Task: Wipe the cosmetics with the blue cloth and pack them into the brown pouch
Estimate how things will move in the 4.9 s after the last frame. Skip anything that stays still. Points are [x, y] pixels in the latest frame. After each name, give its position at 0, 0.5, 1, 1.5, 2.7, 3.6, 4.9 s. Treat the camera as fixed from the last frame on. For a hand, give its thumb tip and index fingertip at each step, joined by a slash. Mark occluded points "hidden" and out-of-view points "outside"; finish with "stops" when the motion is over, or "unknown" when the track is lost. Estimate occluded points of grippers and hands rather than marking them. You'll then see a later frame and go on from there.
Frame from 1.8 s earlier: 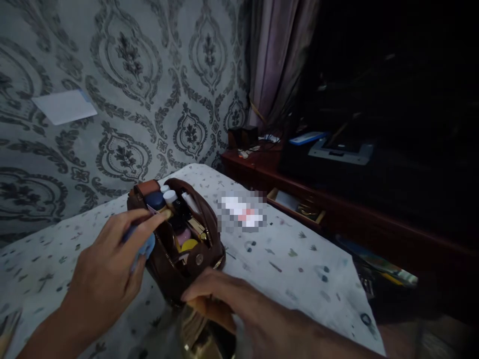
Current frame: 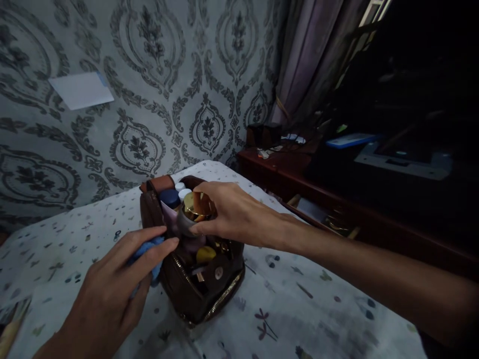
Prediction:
blue cloth: [150, 255] [151, 254] [154, 252] [153, 253] [152, 256] [143, 243] [150, 246]
frosted jar with gold lid: [195, 212] [190, 207] [185, 202] [185, 195] [188, 207] [176, 203] [179, 201]
left hand: [145, 265]/[175, 243] [146, 262]/[178, 240] [148, 260]/[179, 238] [147, 259]/[178, 237] [152, 230]/[172, 212] [154, 217]/[167, 221] [153, 225]/[172, 219]
right hand: [192, 227]/[200, 210] [192, 219]/[192, 207] [178, 210]/[188, 200] [177, 203]/[187, 195] [185, 220]/[191, 204] [179, 216]/[180, 201] [187, 224]/[194, 232]

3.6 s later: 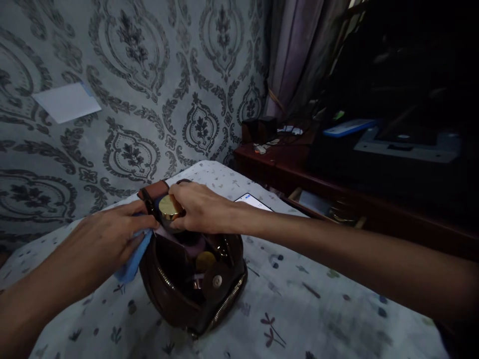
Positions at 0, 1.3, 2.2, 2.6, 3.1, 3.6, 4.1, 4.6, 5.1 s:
blue cloth: [135, 257] [142, 260] [137, 266] [134, 270] [135, 272] [133, 290] [29, 331] outside [52, 340]
brown leather pouch: [191, 262] [191, 261] [185, 261] [184, 259] [187, 256] stops
left hand: [145, 228]/[160, 231] [144, 238]/[164, 229] [135, 250]/[162, 240] [132, 255]/[161, 240] [131, 258]/[160, 239] [120, 291]/[136, 264] outside/[24, 310] [23, 339]/[33, 320] [24, 358]/[62, 320]
right hand: [173, 224]/[173, 209] [179, 233]/[188, 241] [175, 235]/[165, 239] [163, 225]/[159, 231] [181, 234]/[180, 230] [180, 241]/[174, 228] outside outside outside

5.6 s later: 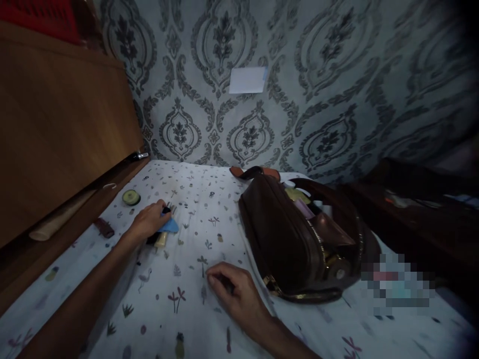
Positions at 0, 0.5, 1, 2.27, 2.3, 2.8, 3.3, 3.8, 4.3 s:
blue cloth: [168, 224] [173, 234] [210, 266] [189, 257] [188, 257] [188, 256] [198, 254] [209, 251] [204, 250]
black tube with silver cap: [159, 225] [169, 228] [217, 237] [219, 258] [218, 259] [221, 254] [222, 248] [218, 246] [216, 248]
left hand: [170, 214]/[167, 210] [181, 216]/[177, 210] [223, 244]/[220, 222] [203, 222]/[205, 229] [203, 221]/[205, 228] [201, 218]/[203, 225] unknown
right hand: [212, 277]/[205, 281] [212, 275]/[205, 278] [220, 269]/[216, 254] [222, 260]/[214, 253] [224, 257]/[214, 254] [223, 264]/[222, 255] [229, 251]/[222, 268] [223, 257]/[223, 262] [227, 263]/[218, 264]

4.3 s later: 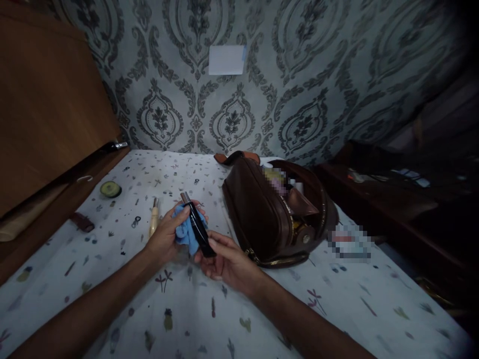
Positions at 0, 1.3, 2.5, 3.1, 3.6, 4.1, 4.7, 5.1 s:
blue cloth: [186, 230] [188, 259] [180, 250] [212, 248] [262, 246] [274, 248] [266, 249] [269, 248]
black tube with silver cap: [198, 227] [211, 240] [207, 247] [250, 249] [373, 269] [401, 249] hidden hidden
left hand: [194, 206]/[197, 204] [214, 256]/[213, 252] [186, 264]/[192, 246] unknown
right hand: [208, 239]/[201, 242] [215, 228]/[213, 234] [233, 242]/[224, 233] [254, 271]/[234, 256] [405, 275]/[353, 276] [408, 250]/[376, 249] [336, 213]/[330, 214] [296, 191]/[291, 175]

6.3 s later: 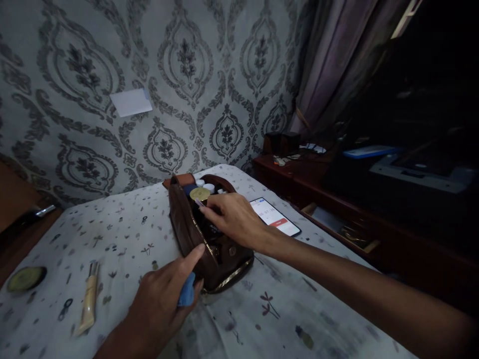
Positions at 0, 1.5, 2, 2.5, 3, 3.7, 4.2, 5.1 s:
blue cloth: [187, 290] [112, 294] [71, 297] [61, 293] [119, 284] [118, 294] [104, 286] [101, 289]
beige tube with silver cap: [88, 299] [111, 265] [96, 298] [116, 281] [138, 304] [137, 310] [140, 292] [138, 299]
left hand: [198, 279]/[204, 247] [117, 290]/[130, 272] [64, 293]/[73, 283] [60, 297]/[70, 287] [119, 269]/[133, 255] [125, 277]/[129, 280] [110, 277]/[122, 262] [115, 278]/[125, 270]
right hand: [203, 206]/[210, 217] [142, 303]/[129, 293] [111, 321]/[97, 311] [124, 304]/[119, 305] [131, 302]/[136, 286] [144, 314]/[129, 304] [136, 300]/[145, 293] [136, 307]/[143, 293]

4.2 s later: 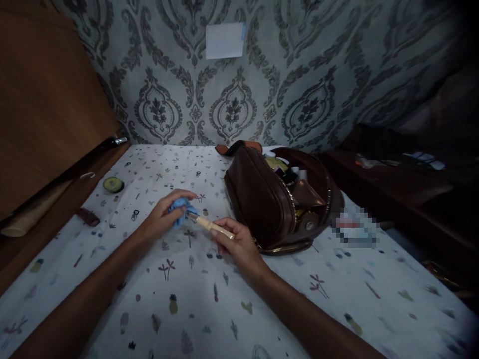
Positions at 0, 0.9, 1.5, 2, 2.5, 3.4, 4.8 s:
blue cloth: [182, 210] [180, 212] [186, 215] [198, 229] [196, 232] [187, 237] [203, 233]
left hand: [189, 205]/[195, 199] [194, 208]/[195, 205] [193, 199]/[195, 199] [209, 216]/[213, 215] [205, 213]/[206, 210] [204, 239]/[195, 240] [208, 235]/[205, 229]
right hand: [209, 231]/[211, 229] [206, 236]/[207, 228] [209, 229]/[207, 237] [212, 227]/[211, 234] [207, 236]/[211, 241] [216, 223]/[216, 219] [209, 230]/[215, 235]

